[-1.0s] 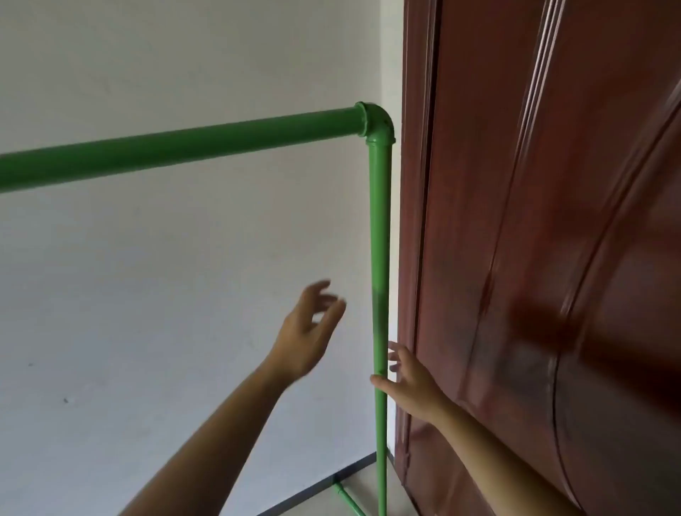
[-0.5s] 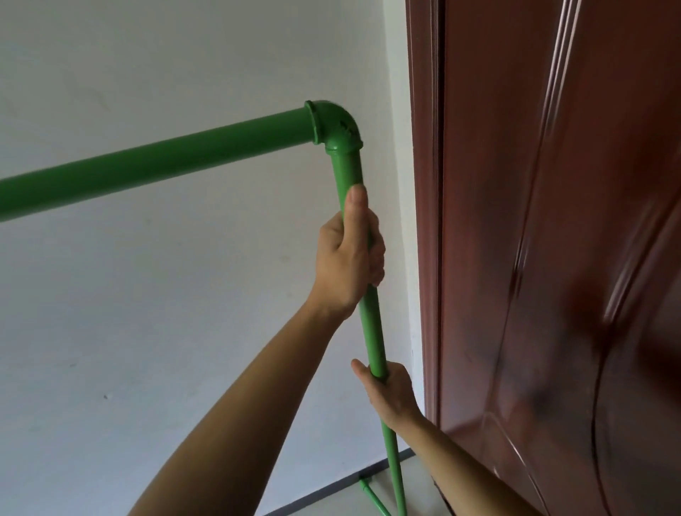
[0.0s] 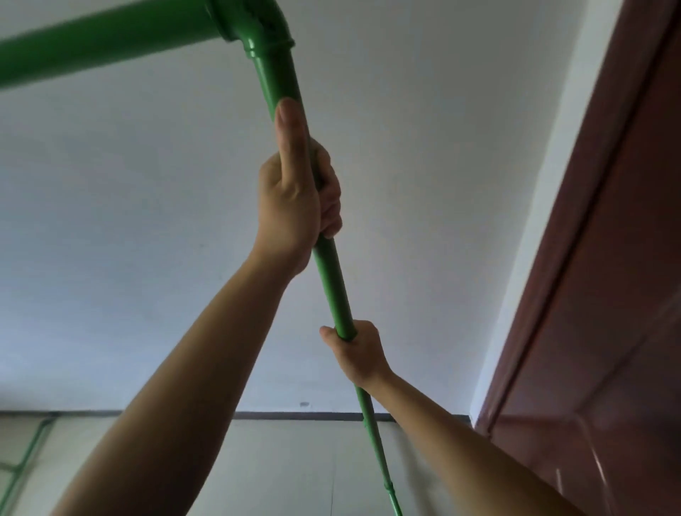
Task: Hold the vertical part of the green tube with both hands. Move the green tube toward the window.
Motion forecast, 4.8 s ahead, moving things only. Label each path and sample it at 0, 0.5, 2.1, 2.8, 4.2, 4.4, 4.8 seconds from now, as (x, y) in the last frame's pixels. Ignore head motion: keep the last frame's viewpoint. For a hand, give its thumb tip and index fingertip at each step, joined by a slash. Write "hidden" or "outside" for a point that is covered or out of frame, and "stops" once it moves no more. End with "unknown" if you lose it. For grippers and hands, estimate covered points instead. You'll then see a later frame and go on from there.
green tube clothes rack: (298, 149) (218, 187) (226, 205) (46, 297) outside outside outside
left hand: (285, 108)/(312, 178) (196, 154)/(240, 210) (53, 70)/(39, 66) outside outside outside outside
right hand: (325, 331)/(351, 348) (267, 337)/(291, 347) (266, 348)/(301, 367) (188, 431)/(206, 446) (2, 380)/(28, 378) outside outside

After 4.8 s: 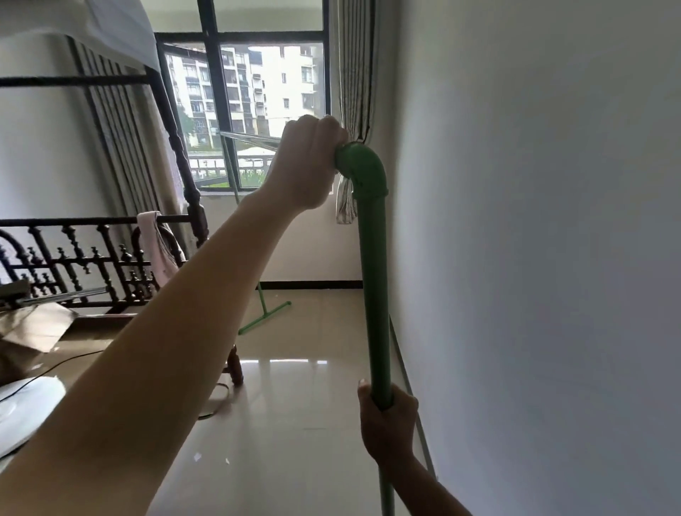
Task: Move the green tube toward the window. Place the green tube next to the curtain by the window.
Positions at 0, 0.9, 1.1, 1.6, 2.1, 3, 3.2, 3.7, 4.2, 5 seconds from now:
green tube clothes rack: (375, 261) (366, 195) (357, 189) (337, 174) (333, 165) (337, 156) (343, 155) (351, 150) stops
left hand: (342, 129)/(338, 138) (345, 132)/(346, 137) (334, 133)/(336, 137) (318, 132)/(316, 138) (318, 128)/(320, 135) (325, 126)/(322, 136) (333, 126)/(330, 135) (345, 134)/(338, 134) stops
right hand: (359, 384)/(370, 413) (361, 263)/(369, 278) (350, 253)/(359, 262) (331, 228)/(338, 231) (331, 210)/(341, 212) (333, 192)/(338, 193) (339, 188)/(344, 189) (347, 180)/(351, 183) (348, 171)/(349, 175) (346, 178)/(349, 180)

